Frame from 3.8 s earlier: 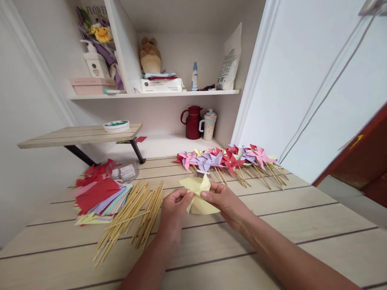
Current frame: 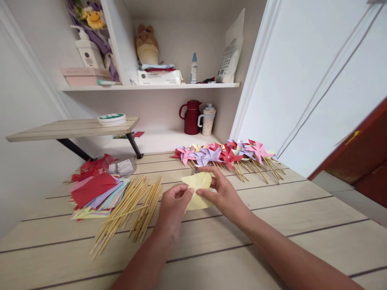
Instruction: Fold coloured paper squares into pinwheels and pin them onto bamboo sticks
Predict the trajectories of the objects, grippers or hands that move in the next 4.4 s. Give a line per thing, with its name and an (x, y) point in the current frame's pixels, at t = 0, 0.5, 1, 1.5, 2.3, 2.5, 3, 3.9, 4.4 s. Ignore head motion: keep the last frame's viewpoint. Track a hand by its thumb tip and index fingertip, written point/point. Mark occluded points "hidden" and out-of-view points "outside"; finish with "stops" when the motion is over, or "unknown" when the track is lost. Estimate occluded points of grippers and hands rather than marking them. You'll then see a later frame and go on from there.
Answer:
yellow paper pinwheel: (197, 189) (178, 184) (180, 184) (187, 179) (189, 177) (190, 177) (192, 176) (198, 178) (199, 179)
left hand: (196, 188)/(195, 190) (177, 180)/(177, 181) (180, 181)/(181, 181) (186, 183)/(187, 185) (187, 183)/(187, 184) (188, 183)/(188, 183) (191, 184)/(191, 186) (195, 184)/(195, 184) (200, 189)/(199, 187)
right hand: (197, 191)/(198, 171) (201, 187)/(196, 175) (193, 195)/(186, 196) (192, 189)/(195, 192) (194, 187)/(198, 192) (194, 186)/(199, 192) (195, 184)/(201, 189) (196, 186)/(197, 181) (197, 185)/(197, 180)

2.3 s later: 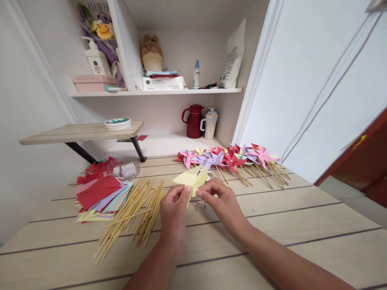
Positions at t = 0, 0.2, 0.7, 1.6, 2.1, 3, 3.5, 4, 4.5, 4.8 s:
yellow paper pinwheel: (193, 180) (193, 180) (196, 180) (202, 182) (203, 183) (202, 186) (202, 194) (208, 181) (203, 183) (201, 185)
left hand: (191, 186)/(191, 188) (192, 187)/(191, 187) (195, 187)/(195, 190) (199, 188)/(199, 188) (204, 194)/(203, 191) (189, 192)/(198, 190) (193, 194)/(202, 194) (194, 186)/(172, 167) (205, 192)/(197, 178) (205, 191)/(202, 186)
right hand: (198, 191)/(201, 196) (198, 190)/(203, 196) (199, 188)/(205, 193) (200, 190)/(201, 185) (201, 189)/(200, 184) (201, 192)/(203, 168) (210, 190)/(203, 193) (210, 180)/(209, 185) (205, 183)/(204, 186) (203, 186)/(206, 192)

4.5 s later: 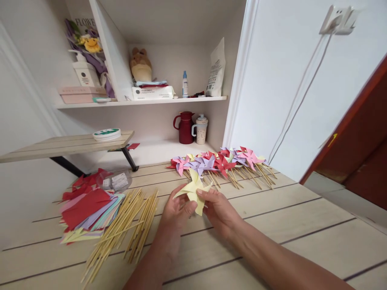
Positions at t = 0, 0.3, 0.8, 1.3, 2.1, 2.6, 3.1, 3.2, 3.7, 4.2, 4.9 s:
yellow paper pinwheel: (195, 190) (192, 192) (193, 194) (185, 197) (176, 197) (180, 196) (181, 195) (181, 195) (184, 193) stops
left hand: (196, 200)/(189, 185) (196, 199)/(194, 194) (195, 197)/(191, 190) (186, 196)/(184, 194) (176, 192)/(176, 191) (183, 195)/(183, 194) (185, 195)/(185, 192) stops
right hand: (196, 191)/(196, 194) (194, 194)/(198, 199) (193, 196)/(192, 198) (192, 194)/(192, 199) (188, 208)/(182, 207) (190, 200)/(192, 206) (191, 197)/(194, 203) (191, 196)/(194, 202) (192, 196)/(196, 202) (191, 196)/(196, 203) (188, 203)/(187, 189)

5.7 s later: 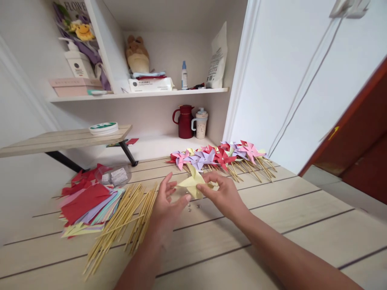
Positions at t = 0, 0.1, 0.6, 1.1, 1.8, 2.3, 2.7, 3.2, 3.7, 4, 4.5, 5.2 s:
yellow paper pinwheel: (193, 182) (195, 180) (188, 191) (189, 192) (188, 186) (171, 183) (170, 182) (172, 183) (172, 184) (172, 185) (175, 187) (175, 187)
left hand: (187, 194)/(172, 174) (185, 194)/(175, 176) (189, 197)/(186, 187) (190, 196)/(186, 196) (184, 189)/(183, 188) (171, 187)/(167, 187) (171, 187)/(167, 185) (172, 188)/(167, 188) (172, 188)/(168, 189) (172, 189)/(169, 189) (174, 189)/(172, 190) (175, 190)/(172, 191)
right hand: (199, 184)/(204, 189) (202, 183)/(205, 187) (197, 191)/(195, 193) (194, 195)/(194, 196) (204, 177)/(201, 174) (201, 185)/(202, 190) (200, 200)/(198, 203) (204, 206)/(200, 209) (203, 205)/(202, 207) (201, 209)/(198, 215) (205, 208)/(199, 213) (206, 215)/(201, 216)

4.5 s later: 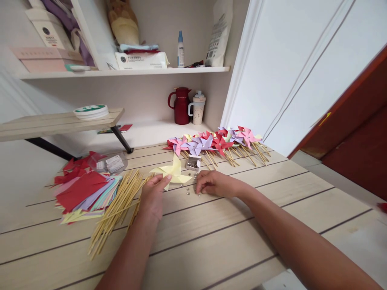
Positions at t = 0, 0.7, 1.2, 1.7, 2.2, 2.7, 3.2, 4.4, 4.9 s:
yellow paper pinwheel: (173, 172) (173, 173) (174, 173) (173, 173) (181, 172) (187, 170) (188, 170) (187, 181) (189, 177)
left hand: (172, 175)/(170, 176) (173, 176)/(171, 176) (173, 176)/(170, 176) (173, 176)/(170, 176) (181, 177)/(179, 181) (185, 177)/(183, 181) (186, 178)/(183, 177) (184, 182)/(188, 178) (185, 179)/(187, 178)
right hand: (203, 191)/(196, 196) (204, 198)/(199, 199) (204, 198)/(200, 198) (197, 191)/(197, 193) (189, 180)/(191, 182) (191, 178)/(192, 180) (191, 177)/(193, 181) (191, 176)/(190, 176) (191, 175)/(193, 176)

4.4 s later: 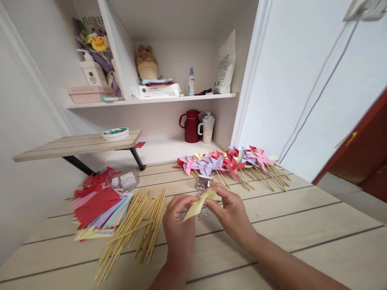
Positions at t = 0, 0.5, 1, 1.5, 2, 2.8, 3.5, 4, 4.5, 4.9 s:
yellow paper pinwheel: (199, 204) (201, 200) (201, 196) (201, 206) (204, 211) (200, 204) (193, 192) (188, 193) stops
left hand: (196, 205)/(200, 201) (197, 202)/(199, 201) (195, 200)/(197, 198) (201, 203)/(203, 202) (197, 206)/(204, 204) (191, 202)/(199, 204) (186, 196)/(185, 200) (182, 195)/(179, 197) stops
right hand: (203, 199)/(202, 199) (203, 198)/(205, 199) (203, 198)/(203, 198) (207, 201)/(206, 201) (208, 201)/(207, 202) (208, 201)/(208, 202) (209, 192)/(208, 178) (216, 181)/(216, 177) (208, 205)/(207, 205) (207, 212)/(206, 215)

